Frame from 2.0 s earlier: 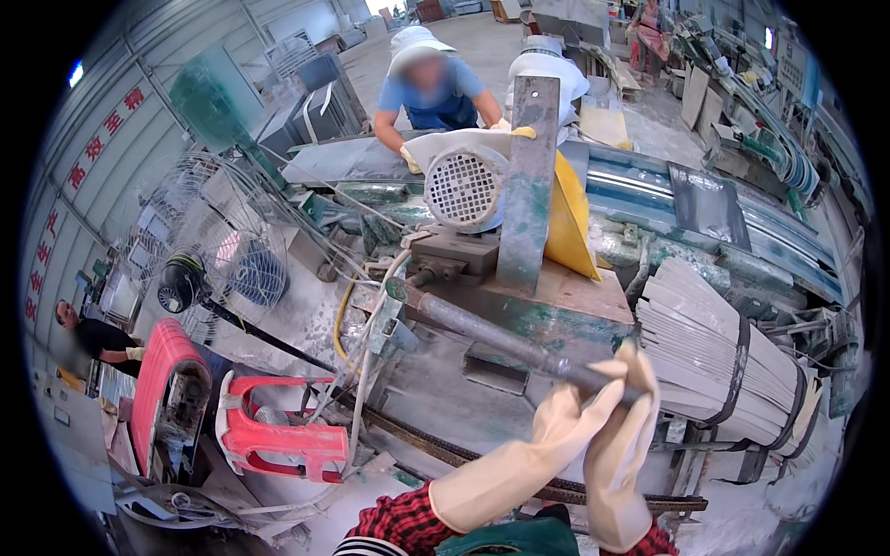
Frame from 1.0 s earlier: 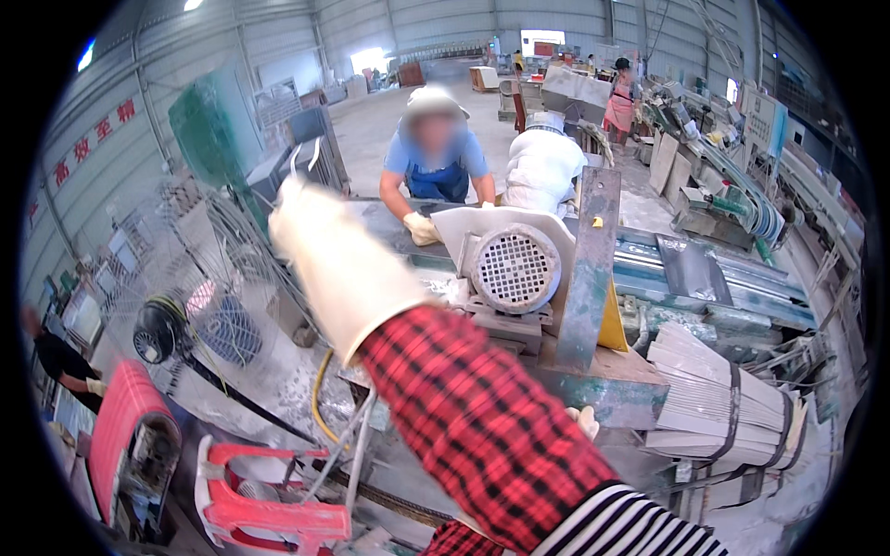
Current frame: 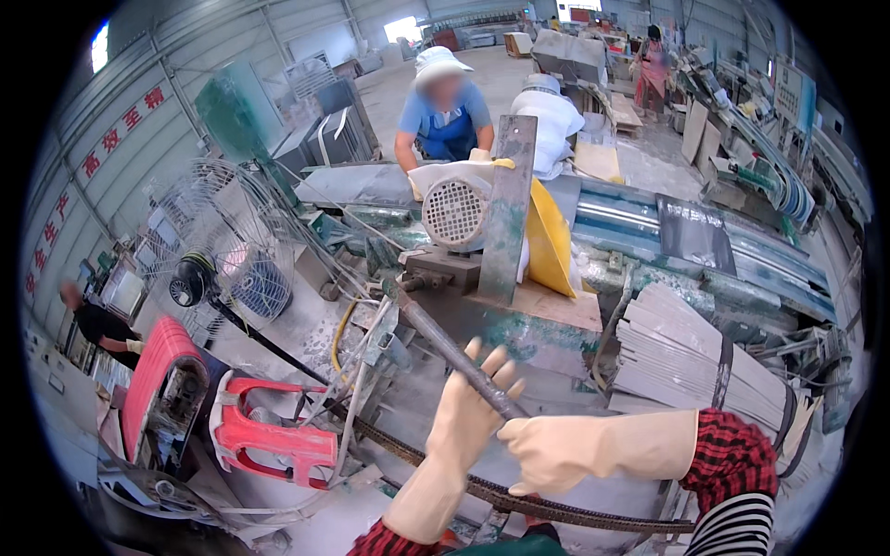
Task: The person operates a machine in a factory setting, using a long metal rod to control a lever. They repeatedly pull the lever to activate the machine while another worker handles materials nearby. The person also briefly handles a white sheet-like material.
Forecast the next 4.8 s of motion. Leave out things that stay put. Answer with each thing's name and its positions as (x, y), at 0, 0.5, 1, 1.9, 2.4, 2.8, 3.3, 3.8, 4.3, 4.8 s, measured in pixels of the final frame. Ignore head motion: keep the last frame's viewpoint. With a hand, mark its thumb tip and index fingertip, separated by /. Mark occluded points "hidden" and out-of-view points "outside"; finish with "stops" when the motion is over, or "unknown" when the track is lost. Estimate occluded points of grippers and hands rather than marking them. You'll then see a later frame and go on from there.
long metal rod: (459, 361) (469, 363) (481, 198) (452, 360) (465, 368) (507, 341) (416, 199) (420, 349) (470, 365) (470, 351)
left hand: (459, 376)/(475, 360) (497, 367)/(502, 342) (520, 383)/(538, 348) (442, 503)/(446, 490) (481, 349)/(505, 343) (501, 389)/(511, 351) (531, 384)/(544, 348) (504, 358)/(500, 335) (453, 393)/(471, 379) (481, 326)/(508, 315)
right hand: (516, 486)/(522, 471) (606, 409)/(601, 384) (426, 54)/(435, 61) (506, 502)/(515, 497) (556, 460)/(576, 413) (675, 340)/(670, 317) (337, 102)/(348, 99) (355, 429)/(353, 425) (529, 497)/(533, 489) (584, 407)/(603, 379)

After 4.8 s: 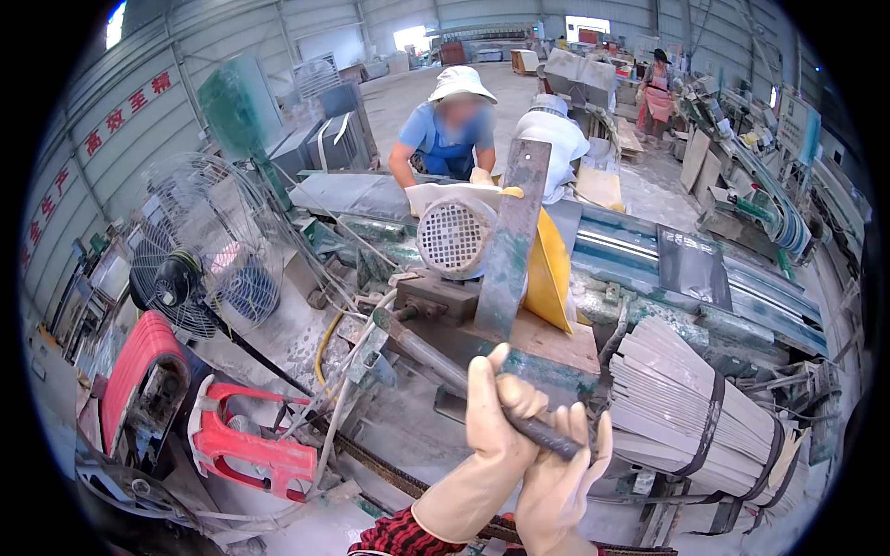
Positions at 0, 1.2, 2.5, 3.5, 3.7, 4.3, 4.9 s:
long metal rod: (466, 386) (406, 373) (525, 259) (402, 381) (441, 386) (469, 391) (450, 223)
left hand: (478, 361)/(508, 351) (461, 421)/(445, 394) (513, 407)/(516, 377) (472, 456)/(465, 432) (432, 499)/(433, 485) (480, 355)/(502, 350) (513, 400)/(528, 366)
right hand: (579, 450)/(600, 421) (344, 462)/(344, 458) (582, 126)/(588, 113) (370, 492)/(371, 491) (494, 519)/(497, 515) (594, 452)/(618, 415) (403, 67)/(427, 65)

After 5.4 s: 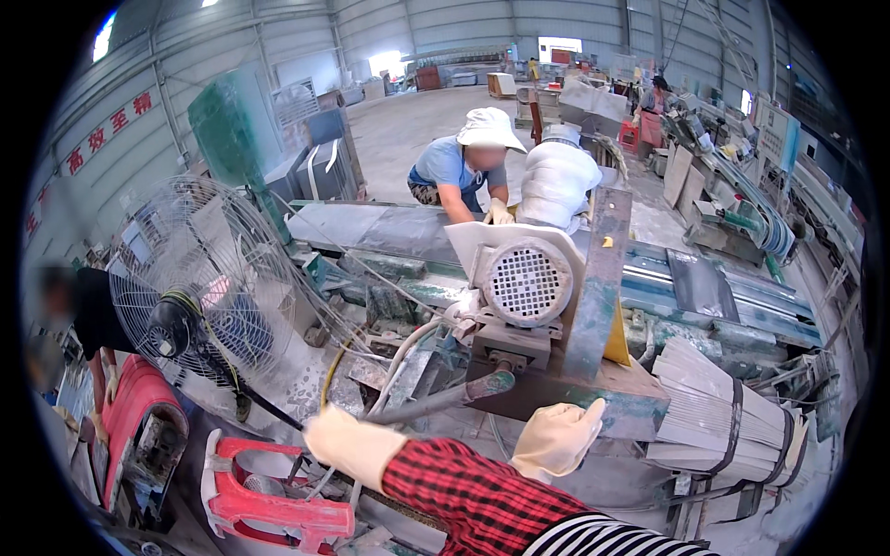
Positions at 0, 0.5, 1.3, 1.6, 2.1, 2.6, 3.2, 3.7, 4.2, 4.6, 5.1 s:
long metal rod: (431, 403) (423, 428) (548, 440) (565, 439) (581, 313) (445, 369) (497, 438) (546, 438) (575, 411) (595, 291) (450, 404)
left hand: (600, 424)/(604, 404) (580, 416)/(585, 403) (581, 452)/(584, 435) (596, 428)/(582, 408) (595, 446)/(603, 421) (599, 448)/(608, 423) (557, 514)/(554, 498) (590, 471)/(586, 458) (606, 479)/(606, 459) (616, 431)/(622, 401) (607, 425)/(613, 400)
right hand: (329, 441)/(329, 439) (405, 538)/(399, 533) (615, 528)/(601, 525) (633, 486)/(648, 454) (659, 192)/(665, 186) (317, 350)/(320, 341) outside/(526, 548) (622, 516)/(631, 494) (669, 446)/(677, 426) (644, 142)/(650, 128) (346, 439)/(352, 439)

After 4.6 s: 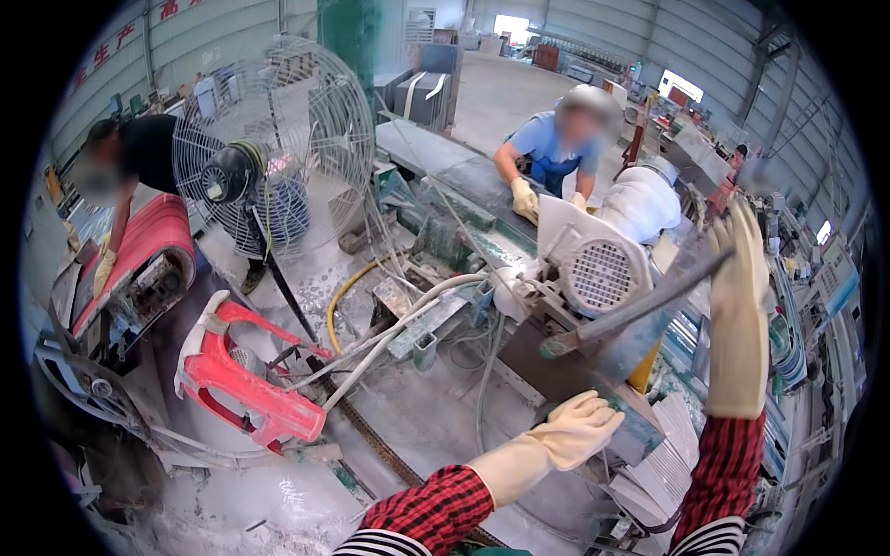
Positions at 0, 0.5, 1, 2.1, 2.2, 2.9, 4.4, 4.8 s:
long metal rod: (642, 306) (469, 352) (489, 367) (491, 383) (491, 381) (516, 396) (597, 380) (624, 316)
left hand: (604, 438)/(621, 413) (598, 430)/(613, 410) (586, 433)/(600, 413) (404, 519)/(405, 501) (405, 519)/(405, 501) (495, 472)/(495, 453) (653, 440)/(651, 427) (548, 459)/(573, 427)
right hand: (735, 207)/(741, 199) (356, 348)/(359, 350) (396, 426)/(395, 424) (450, 492)/(457, 492) (450, 492)/(456, 492) (733, 335)/(711, 347) (694, 422)/(682, 423) (731, 265)/(724, 264)

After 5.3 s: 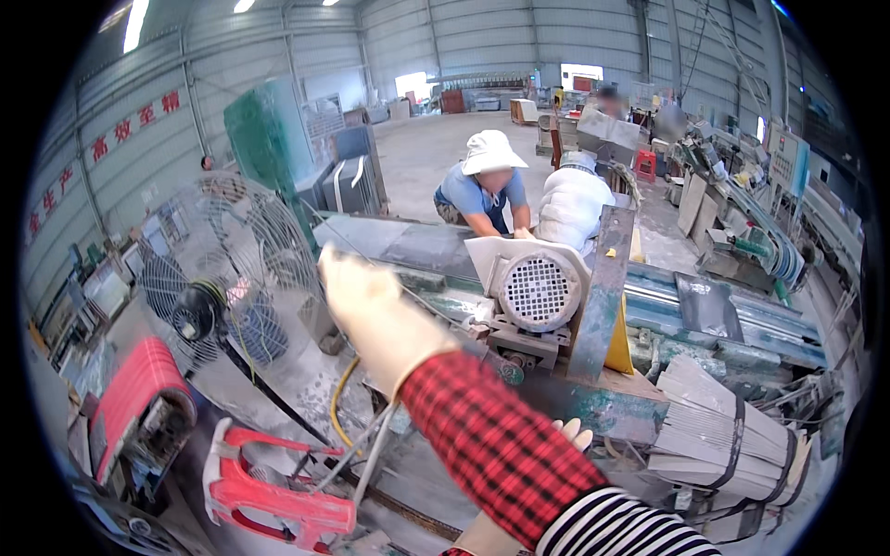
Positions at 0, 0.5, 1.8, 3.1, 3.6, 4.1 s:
long metal rod: (540, 377) (496, 426) (631, 364) hidden hidden (616, 370)
left hand: (576, 466)/(589, 433) (480, 550)/(475, 531) (566, 413)/(563, 407) (601, 359)/(593, 345) (600, 365)/(595, 352) (598, 366)/(596, 364)
right hand: (341, 276)/(340, 258) (515, 516)/(522, 512) (670, 363)/(669, 345) (653, 359)/(655, 354) (659, 361)/(654, 355) (656, 379)/(650, 383)

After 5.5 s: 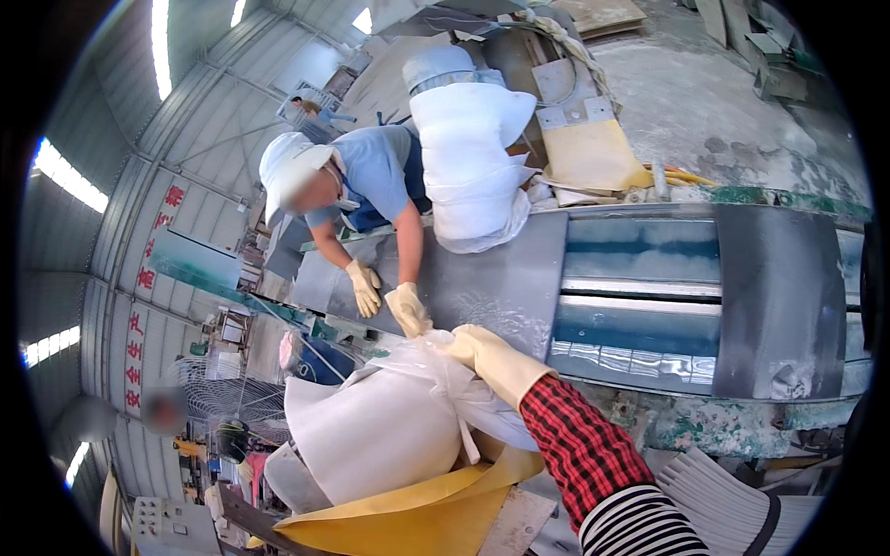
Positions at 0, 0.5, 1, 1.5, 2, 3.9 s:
thin white plastic sheet: (445, 373) (453, 369) (463, 366) (460, 368) (460, 371) (476, 392)
left hand: outside outside outside outside outside (302, 553)/(295, 541)
right hand: (438, 351)/(452, 355) (448, 348)/(455, 348) (446, 344)/(451, 345) (436, 344)/(445, 344) (445, 345)/(457, 343) (411, 385)/(429, 356)

